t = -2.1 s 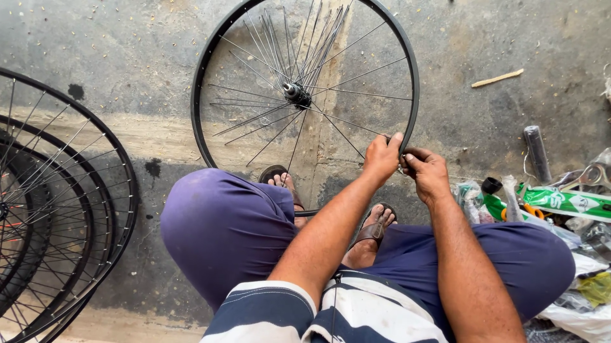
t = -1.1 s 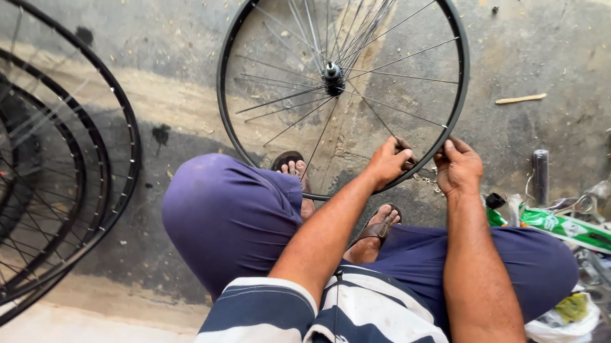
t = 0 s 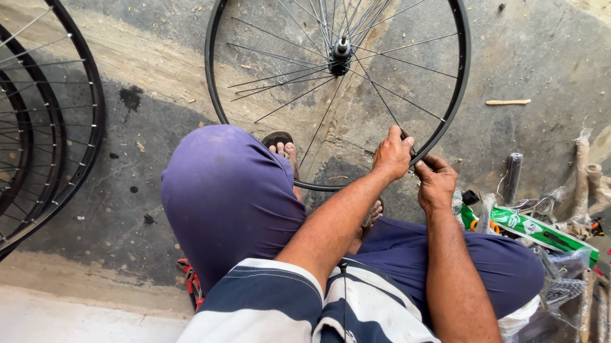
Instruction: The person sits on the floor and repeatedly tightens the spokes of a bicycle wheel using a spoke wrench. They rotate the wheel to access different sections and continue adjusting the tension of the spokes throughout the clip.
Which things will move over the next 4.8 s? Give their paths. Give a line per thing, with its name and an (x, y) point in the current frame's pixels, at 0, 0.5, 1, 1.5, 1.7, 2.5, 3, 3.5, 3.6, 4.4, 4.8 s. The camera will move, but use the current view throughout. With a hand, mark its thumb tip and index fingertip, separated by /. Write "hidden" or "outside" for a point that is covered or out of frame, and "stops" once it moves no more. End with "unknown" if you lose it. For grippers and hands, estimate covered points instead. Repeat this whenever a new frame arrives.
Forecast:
small metal spoke wrench: (416, 175) (416, 169) (416, 163) (409, 164) (406, 163) (410, 166) (417, 157) stops
left hand: (411, 138)/(403, 138) (417, 145)/(405, 131) (417, 143)/(399, 131) (412, 141)/(394, 125) (411, 144)/(396, 124) (400, 124)/(386, 124) (414, 144)/(415, 139) (416, 141)/(412, 141) (416, 141)/(414, 139) (308, 85)/(307, 79) (311, 82)/(311, 75)
right hand: (417, 162)/(421, 155) (417, 158)/(418, 147) (421, 154)/(421, 144) (415, 153)/(417, 141) (415, 156)/(413, 141) (415, 149)/(413, 146) (423, 143)/(422, 137) (425, 141)/(424, 137) (424, 141)/(423, 137) (425, 133)/(427, 135) (423, 136)/(423, 137)

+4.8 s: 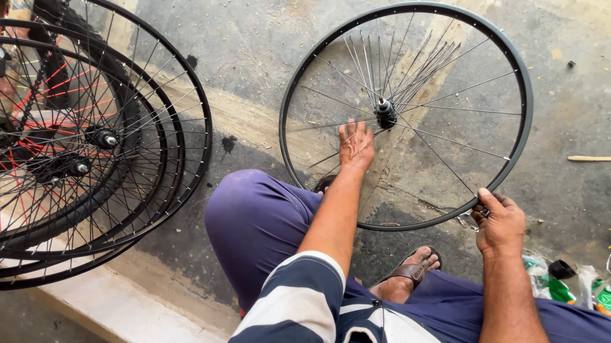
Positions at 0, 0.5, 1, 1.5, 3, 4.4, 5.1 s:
black bicycle wheel with loose spokes: (398, 115) (398, 116) (400, 120) (398, 121) (389, 125) stops
small metal spoke wrench: (482, 211) (483, 207) (481, 207) (477, 207) (471, 208) hidden (496, 240)
left hand: (367, 136)/(368, 131) (389, 167)/(382, 151) (391, 134)/(389, 128) (385, 151)/(383, 153) (343, 121)/(346, 126) (471, 204)/(469, 207) (469, 196)/(468, 202)
right hand: (484, 190)/(485, 192) (486, 182)/(487, 187) (484, 189)/(486, 194) (482, 188)/(482, 195) (478, 186)/(475, 193) (523, 229)/(522, 225) (506, 226)/(497, 222)

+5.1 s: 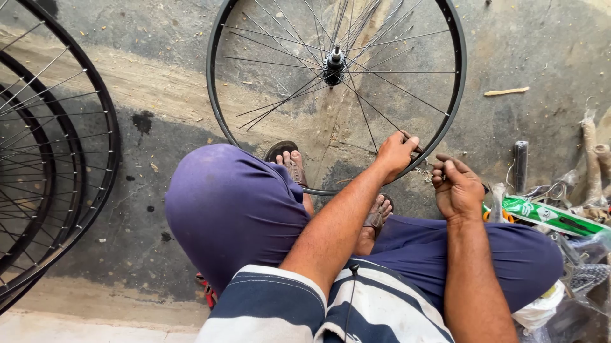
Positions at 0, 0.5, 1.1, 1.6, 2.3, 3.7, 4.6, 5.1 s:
small metal spoke wrench: (442, 175) (424, 166) (424, 168) (424, 167) (421, 162) (422, 157) hidden hidden
left hand: (416, 139)/(414, 144) (416, 138)/(414, 144) (416, 137)/(414, 143) (415, 138)/(413, 143) (420, 139)/(410, 145) (416, 149)/(414, 142) (426, 141)/(423, 132) (419, 136)/(417, 131)
right hand: (450, 161)/(442, 159) (432, 159)/(433, 152) (426, 157)/(428, 150) (425, 155)/(430, 149) (421, 153)/(426, 143) (422, 151)/(424, 145) (427, 148)/(433, 136) (422, 141)/(428, 128)

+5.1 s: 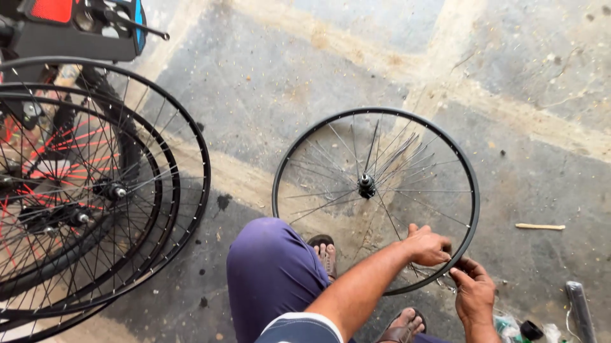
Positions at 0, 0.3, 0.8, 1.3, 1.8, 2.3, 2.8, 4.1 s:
small metal spoke wrench: hidden hidden (456, 278) (460, 290) (438, 275) (449, 283) (466, 294) (463, 294)
left hand: (449, 261)/(449, 256) (450, 254)/(445, 253) (425, 154)/(419, 161) (299, 133)/(302, 126) (307, 118)/(297, 111) (428, 242)/(408, 245) (433, 275)/(431, 277) (456, 271)/(452, 275)
right hand: (454, 267)/(459, 255) (455, 266)/(459, 255) (464, 259)/(462, 261) (459, 260)/(455, 266) (455, 271)/(452, 268) (453, 265)/(453, 260) (471, 281)/(471, 271) (460, 286)/(465, 280)

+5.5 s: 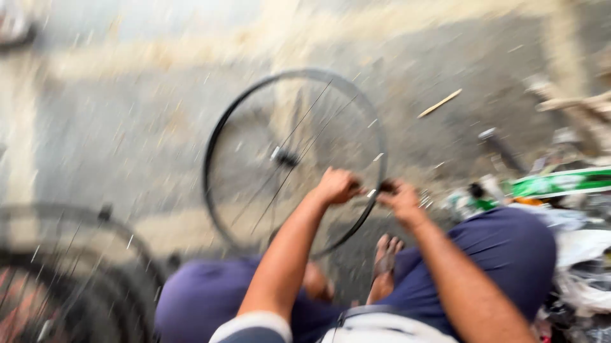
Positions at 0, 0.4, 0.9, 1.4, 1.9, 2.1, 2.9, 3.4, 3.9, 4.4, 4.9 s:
black bicycle wheel with loose spokes: (291, 159) (287, 161) (288, 160) (291, 162) (293, 163) (294, 163) (301, 158) (302, 155) (303, 156) (304, 157) (308, 157)
left hand: (367, 193)/(354, 190) (366, 190)/(363, 181) (369, 185)/(370, 173) (370, 188)/(368, 175) (368, 187)/(365, 183) (368, 188)/(363, 190) (392, 181)/(388, 169) (393, 174)/(391, 162) (394, 174)/(389, 163) (215, 146)/(205, 147) (210, 150)/(204, 148)
right hand: (376, 196)/(376, 180) (373, 188)/(371, 182) (376, 191)/(374, 188) (375, 192)/(375, 186) (381, 194)/(380, 189) (384, 194)/(384, 188) (399, 182)/(401, 172) (394, 172)/(392, 167) (395, 172)/(396, 168) (402, 175)/(402, 172) (402, 175)/(402, 174)

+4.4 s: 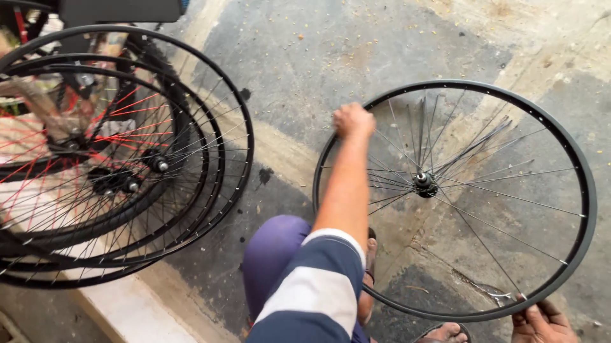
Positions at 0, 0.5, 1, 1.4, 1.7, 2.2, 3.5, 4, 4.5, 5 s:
small metal spoke wrench: hidden hidden (513, 314) (508, 311) (513, 309) (509, 313) (511, 314) (512, 315) (524, 309) (502, 305)
left hand: (366, 113)/(356, 108) (358, 113)/(353, 106) (490, 138)/(498, 125) (510, 301)/(513, 285) (521, 291)/(521, 274) (517, 293)/(518, 278) (518, 295)/(521, 281) (516, 290)/(524, 280) (529, 288)/(530, 273) (402, 204)/(400, 200)
right hand: (532, 299)/(534, 295) (529, 295)/(528, 293) (528, 315)/(529, 303) (523, 311)/(534, 304) (525, 301)/(536, 292) (522, 306)/(534, 297) (525, 308)/(536, 299) (526, 309)/(537, 300) (534, 299)/(543, 287) (509, 284)/(508, 291)

